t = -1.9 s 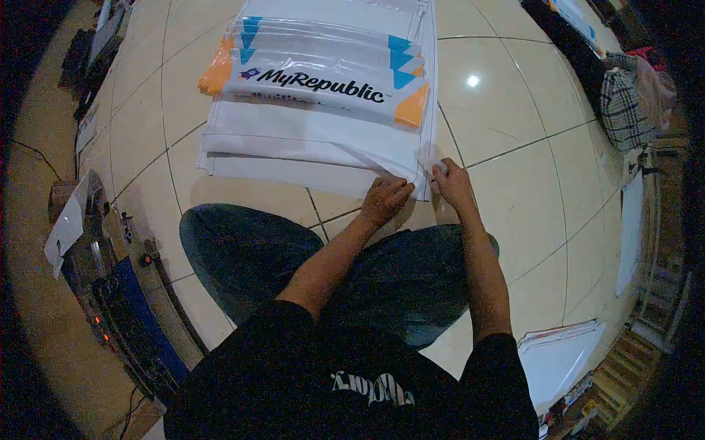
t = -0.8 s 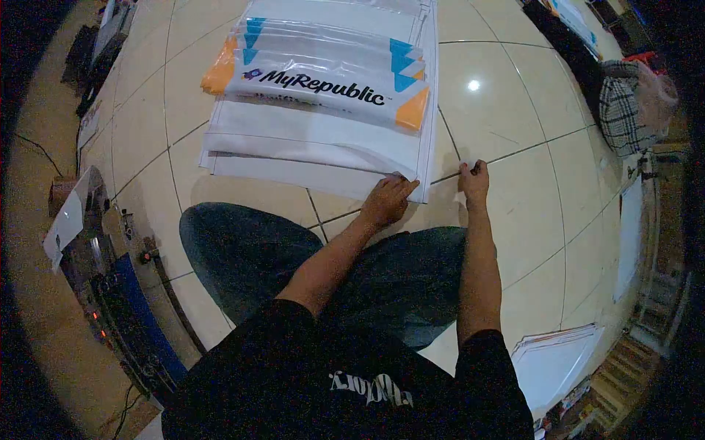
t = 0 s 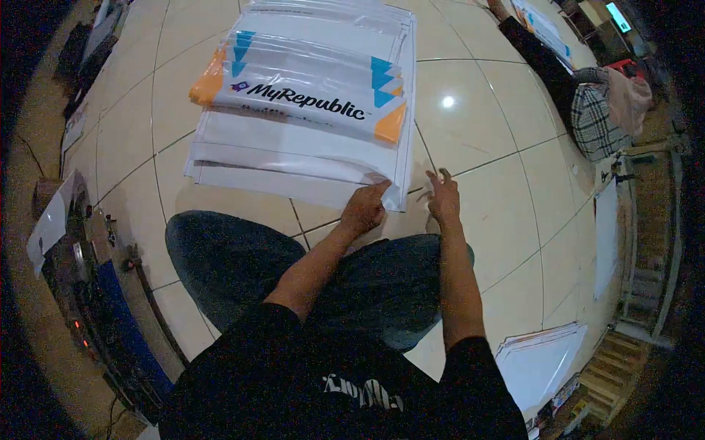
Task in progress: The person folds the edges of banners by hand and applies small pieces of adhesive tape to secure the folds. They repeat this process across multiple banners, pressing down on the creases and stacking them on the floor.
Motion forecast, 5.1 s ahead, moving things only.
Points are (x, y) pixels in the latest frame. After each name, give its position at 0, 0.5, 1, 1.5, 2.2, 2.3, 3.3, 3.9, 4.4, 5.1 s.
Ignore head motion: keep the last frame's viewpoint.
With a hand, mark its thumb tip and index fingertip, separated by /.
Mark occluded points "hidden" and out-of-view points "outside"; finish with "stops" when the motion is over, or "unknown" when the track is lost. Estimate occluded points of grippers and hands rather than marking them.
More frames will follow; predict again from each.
white vinyl banner: (297, 142) (297, 142) (298, 143) (301, 147) (311, 150) (313, 150) (318, 150) (309, 148) (306, 151) (314, 150)
left hand: (379, 206)/(387, 182) (378, 203)/(382, 188) (375, 203)/(375, 193) (309, 181)/(299, 162) (356, 184)/(324, 161) (368, 184)/(334, 162) (403, 205)/(391, 171) (396, 208)/(402, 175) (399, 202)/(398, 168) (385, 195)/(394, 172)
right hand: (431, 195)/(433, 177) (445, 165)/(451, 163) (433, 189)/(440, 179) (396, 187)/(396, 189) (399, 182)/(398, 190) (399, 184)/(399, 190) (392, 181)/(397, 188) (397, 184)/(396, 190) (399, 177)/(399, 183) (397, 183)/(397, 191)

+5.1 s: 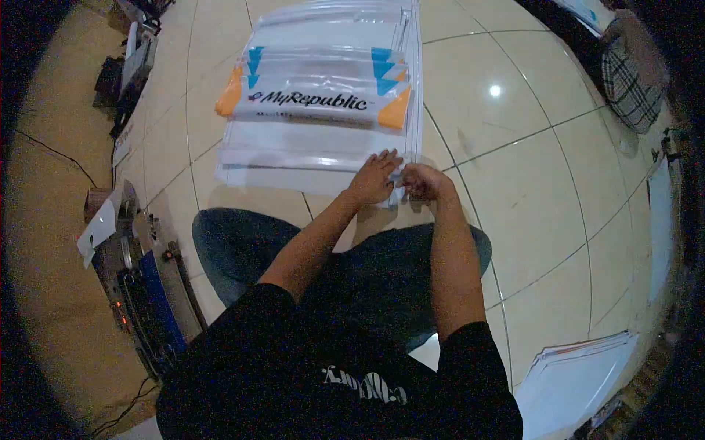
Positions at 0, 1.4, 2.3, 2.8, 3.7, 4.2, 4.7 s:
white vinyl banner: (314, 144) (297, 151) (262, 155) (245, 154) (271, 145) (294, 146) (299, 150)
left hand: (392, 183)/(399, 158) (230, 175)/(225, 168) (224, 171)/(223, 170) (219, 171)/(218, 171) (223, 163)/(220, 161) (245, 165)/(241, 156) (229, 164)/(221, 152)
right hand: (404, 169)/(405, 178) (409, 151)/(402, 159) (297, 190)/(301, 164) (233, 194)/(232, 170) (223, 193)/(216, 171) (223, 185)/(235, 169) (378, 194)/(389, 185)

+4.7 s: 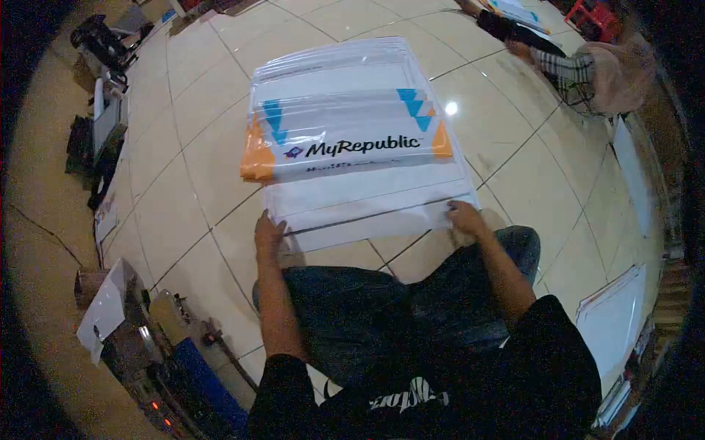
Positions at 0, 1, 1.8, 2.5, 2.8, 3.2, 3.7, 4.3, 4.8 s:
white vinyl banner: (363, 195) (357, 188) (347, 196) (360, 188) (350, 187) (340, 189) stops
small white glue bottle: hidden (478, 157) (422, 200) (424, 199) (418, 205) (404, 198) (307, 213) (289, 222) (286, 222)
left hand: (281, 223)/(264, 213) (278, 230)/(274, 228) (316, 216)/(303, 207) (295, 222)/(290, 215) (273, 236)/(273, 228) (278, 253)/(279, 246) stops
right hand: (445, 217)/(448, 208) (466, 155)/(469, 151) (411, 204)/(413, 199) (411, 201)/(413, 196) (406, 208)/(407, 202) (391, 201)/(394, 194) (304, 221)/(306, 206) (292, 227)/(297, 219) (291, 227)/(293, 218)

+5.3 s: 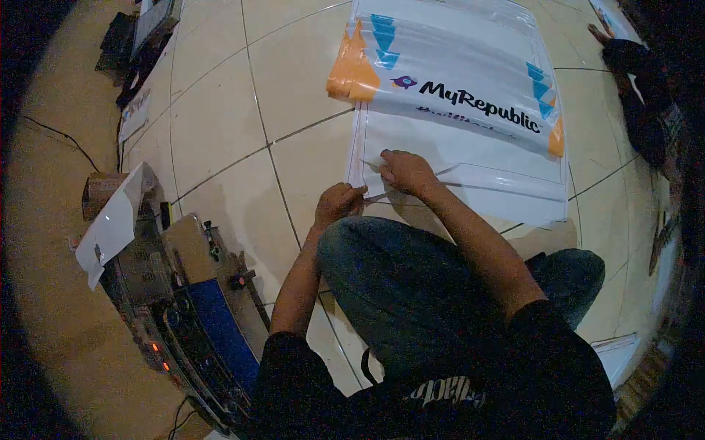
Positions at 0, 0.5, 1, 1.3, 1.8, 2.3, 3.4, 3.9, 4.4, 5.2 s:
small white glue bottle: (378, 164) (377, 163) (394, 165) (413, 168) (458, 170) (482, 184) hidden hidden hidden hidden
left hand: (359, 202)/(364, 188) (360, 202)/(365, 188) (359, 203)/(365, 189) (358, 201)/(364, 188) (361, 200)/(365, 190) (360, 196)/(363, 188) (359, 162)/(354, 162) (364, 168)/(352, 160) (364, 165)/(350, 165) (360, 170)/(368, 160)
right hand: (382, 170)/(386, 159) (378, 170)/(387, 162) (395, 172)/(404, 164) (415, 175)/(424, 168) (456, 174)/(467, 170) (476, 189)/(481, 179) (467, 193)/(461, 171) (423, 190)/(413, 168) (396, 183)/(382, 162) (383, 175)/(363, 155)

